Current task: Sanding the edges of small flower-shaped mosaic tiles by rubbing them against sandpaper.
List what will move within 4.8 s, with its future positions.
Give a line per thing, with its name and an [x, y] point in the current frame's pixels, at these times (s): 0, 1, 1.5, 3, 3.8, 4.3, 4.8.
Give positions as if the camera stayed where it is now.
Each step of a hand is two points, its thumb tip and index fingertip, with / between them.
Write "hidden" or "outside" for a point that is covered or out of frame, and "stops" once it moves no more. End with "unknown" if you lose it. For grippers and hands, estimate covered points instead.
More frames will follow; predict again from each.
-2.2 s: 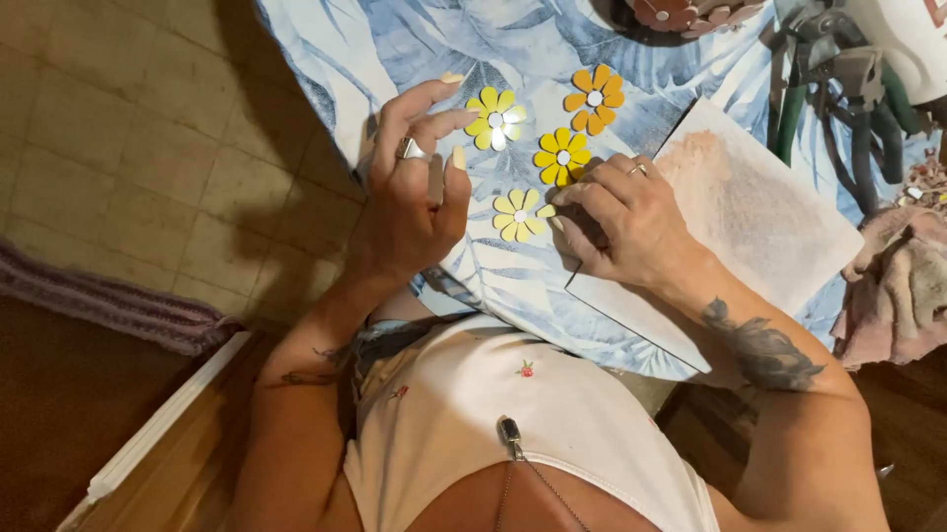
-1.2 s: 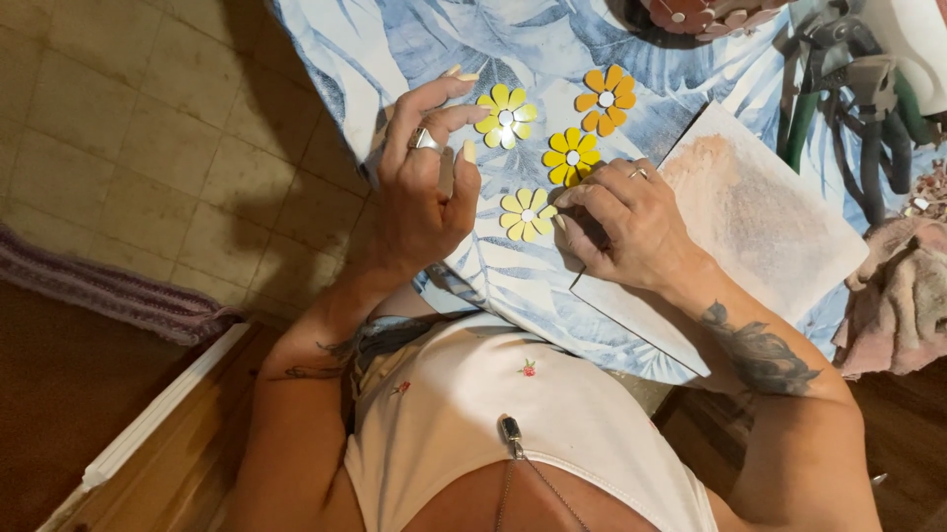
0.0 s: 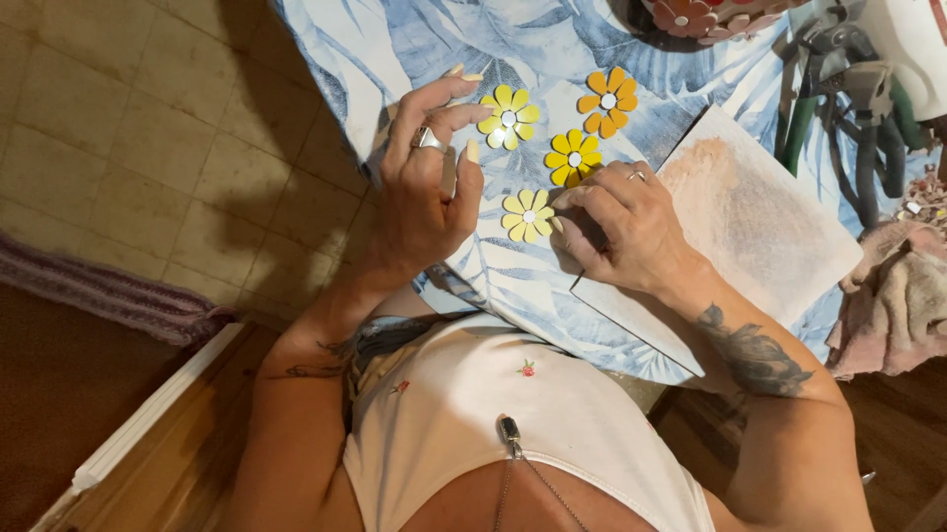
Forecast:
pale yellow petal tile: [545, 214] [540, 199] [540, 199] [705, 311] [736, 355] [727, 351] hidden
left hand: [459, 150]/[486, 114] [458, 146]/[483, 115] [461, 145]/[486, 119] [678, 334]/[715, 323] [750, 377]/[776, 370] [748, 384]/[758, 365] [657, 425]/[688, 364]
right hand: [561, 217]/[562, 202] [547, 192]/[537, 183] [550, 191]/[536, 184] [723, 323]/[743, 316] [753, 363]/[769, 312] [729, 353]/[720, 366] [712, 371]/[715, 368]

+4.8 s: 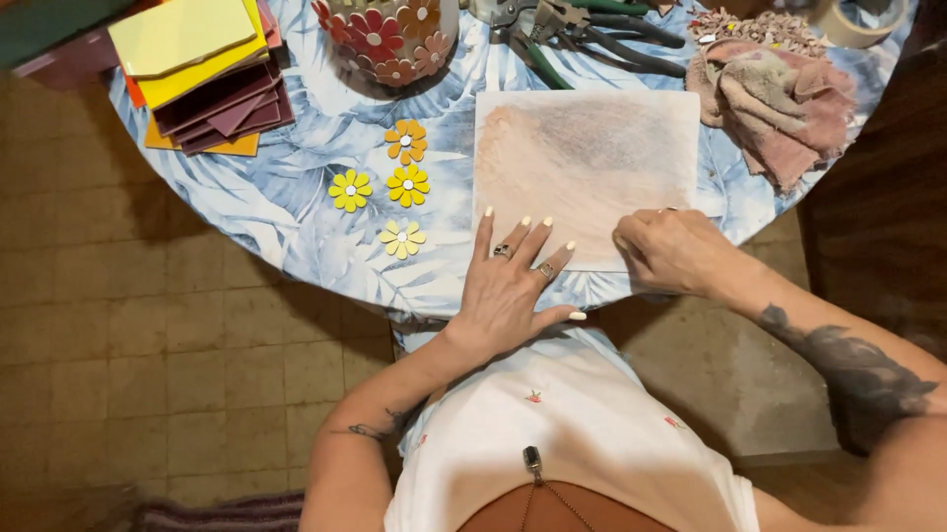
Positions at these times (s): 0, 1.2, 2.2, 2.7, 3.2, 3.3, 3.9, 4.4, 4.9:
pale yellow petal tile: hidden hidden hidden hidden hidden hidden [587, 208] [581, 229] [578, 227]
left hand: [583, 312]/[570, 248] [582, 326]/[564, 249] [589, 326]/[573, 246] [588, 326]/[571, 243] [588, 325]/[571, 243] [590, 323]/[572, 244] [579, 248]/[570, 209] [581, 239]/[572, 228] [580, 247]/[563, 209]
right hand: [625, 248]/[632, 246] [564, 184]/[572, 183] [531, 168]/[544, 174] [593, 204]/[602, 204] [644, 226]/[652, 228] [679, 208]/[690, 215] [591, 203]/[591, 224] [594, 214]/[598, 236] [582, 222]/[588, 240]

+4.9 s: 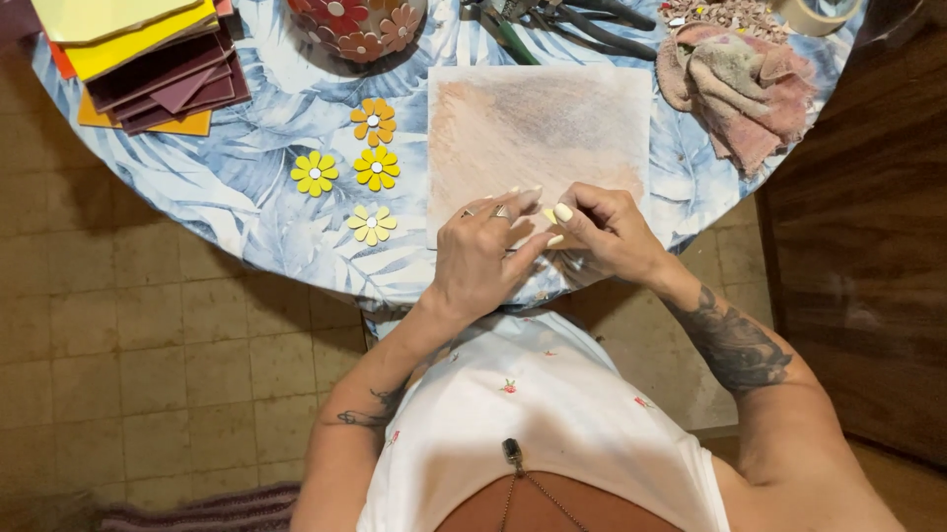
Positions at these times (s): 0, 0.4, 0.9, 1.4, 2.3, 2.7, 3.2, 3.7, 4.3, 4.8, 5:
pale yellow petal tile: [550, 216] [545, 222] hidden hidden hidden hidden [583, 212] [560, 211] [545, 227] stops
left hand: [553, 237]/[536, 198] [546, 237]/[535, 211] [548, 301]/[539, 230] [548, 306]/[542, 230] [547, 315]/[543, 230] [547, 315]/[543, 232] [554, 258]/[544, 199] [532, 233]/[540, 189] [534, 231]/[536, 217] [542, 243]/[536, 242] [534, 245]/[524, 223]
right hand: [554, 211]/[561, 229] [553, 218]/[559, 230] [590, 211]/[606, 220] [468, 126]/[481, 127] [608, 222]/[613, 221] [467, 132]/[473, 125] [594, 221]/[591, 230] [569, 210]/[566, 233] [558, 213]/[563, 241] [554, 211]/[551, 235] [555, 214]/[560, 238]

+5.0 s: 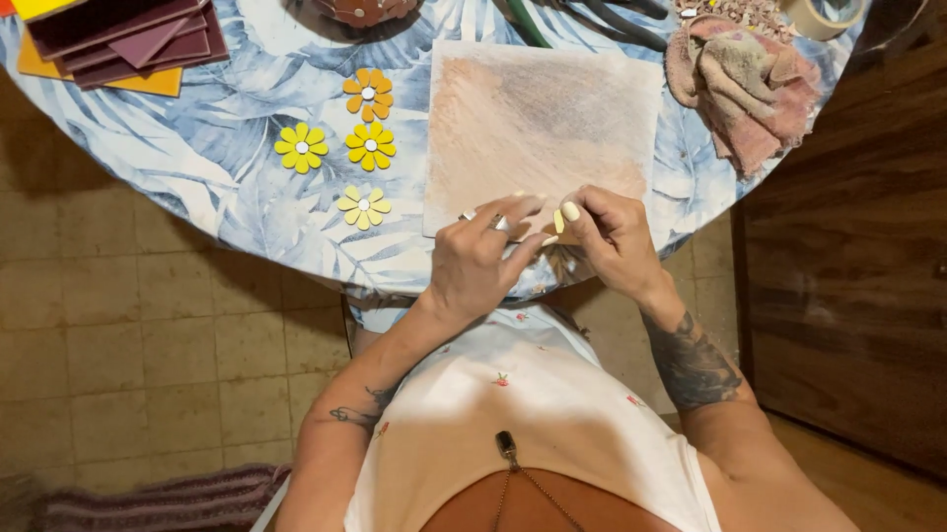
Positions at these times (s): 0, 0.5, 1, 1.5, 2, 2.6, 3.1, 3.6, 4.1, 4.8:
pale yellow petal tile: [558, 222] [544, 217] hidden hidden hidden [561, 185] [537, 204] hidden hidden hidden
left hand: [543, 236]/[535, 213] [537, 228]/[526, 229] [530, 285]/[518, 226] [525, 298]/[517, 228] [528, 301]/[519, 229] [535, 251]/[517, 205] [537, 217]/[531, 201] [534, 282]/[526, 223] [527, 294]/[522, 226] [530, 302]/[525, 227]
right hand: [567, 205]/[570, 230] [543, 219]/[545, 242] [578, 202]/[594, 208] [478, 132]/[493, 157] [458, 139]/[473, 142] [578, 215]/[583, 200] [549, 199]/[553, 217] [610, 209]/[619, 210] [478, 112]/[499, 139] [457, 119]/[475, 115]

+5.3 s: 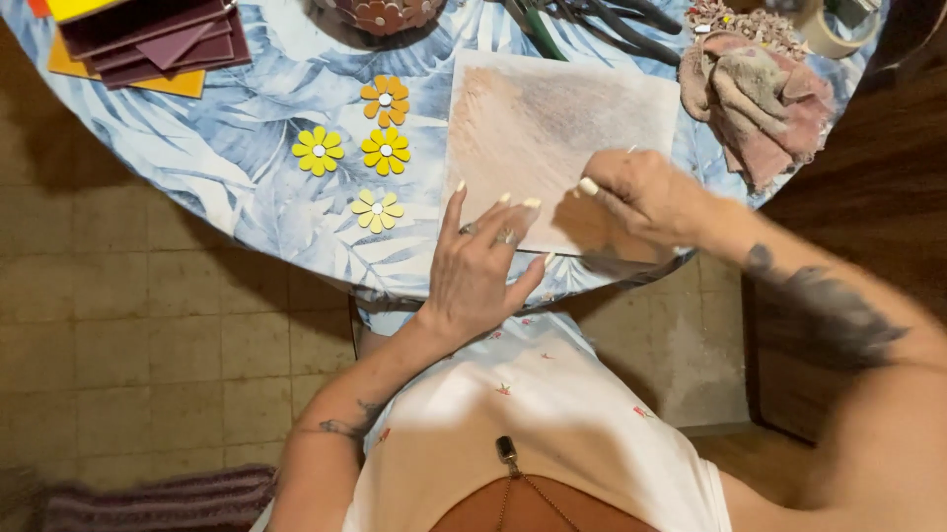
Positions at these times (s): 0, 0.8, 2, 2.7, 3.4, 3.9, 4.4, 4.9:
pale yellow petal tile: [577, 192] [573, 228] hidden [572, 196] [566, 221] hidden hidden hidden
left hand: [547, 256]/[536, 216] [566, 246]/[546, 236] [543, 313]/[534, 235] [551, 245]/[542, 202] [560, 235]/[555, 228] [547, 307]/[540, 241] [546, 313]/[541, 239] [545, 316]/[540, 241]
right hand: [589, 193]/[605, 203] [579, 221]/[588, 233] [477, 126]/[491, 133] [579, 195]/[583, 209] [568, 214]/[569, 229] [510, 189]/[519, 188] [634, 240]/[639, 241] [492, 149]/[509, 148]

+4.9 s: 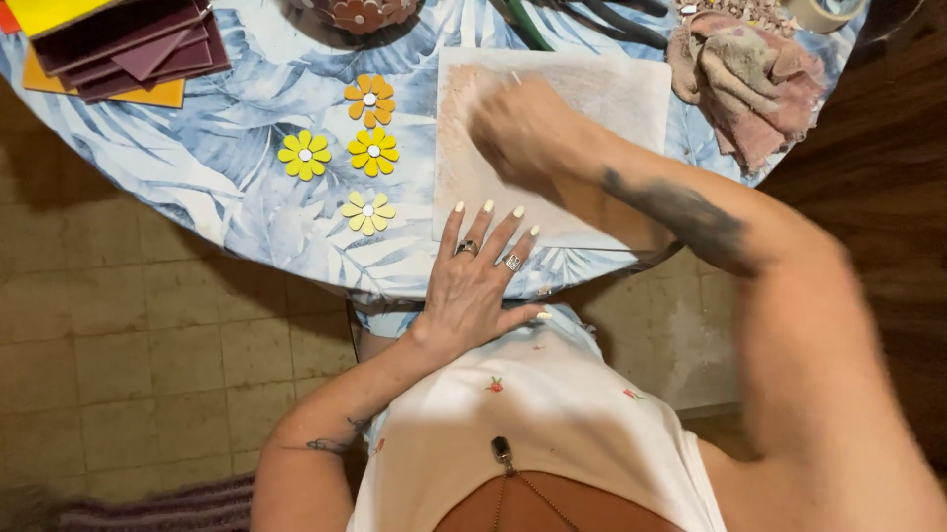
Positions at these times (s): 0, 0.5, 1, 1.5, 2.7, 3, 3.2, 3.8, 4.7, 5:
pale yellow petal tile: hidden [574, 212] [569, 219] [566, 219] [558, 206] [556, 203] [535, 203] hidden hidden [541, 223]
left hand: [543, 311]/[534, 235] [551, 245]/[550, 205] [559, 232]/[568, 199] [558, 235]/[568, 204] [546, 297]/[539, 237] [535, 241]/[534, 185] [525, 234]/[528, 187] [529, 248]/[524, 204] [538, 257]/[535, 206] [532, 239]/[539, 194]
right hand: [480, 144]/[498, 142] [581, 205]/[580, 222] [571, 209]/[576, 234] [570, 211]/[580, 238] [634, 181]/[636, 175] [562, 201]/[560, 217] [542, 198]/[533, 221] [534, 184]/[540, 189] [590, 208]/[598, 208] [543, 218]/[543, 242]

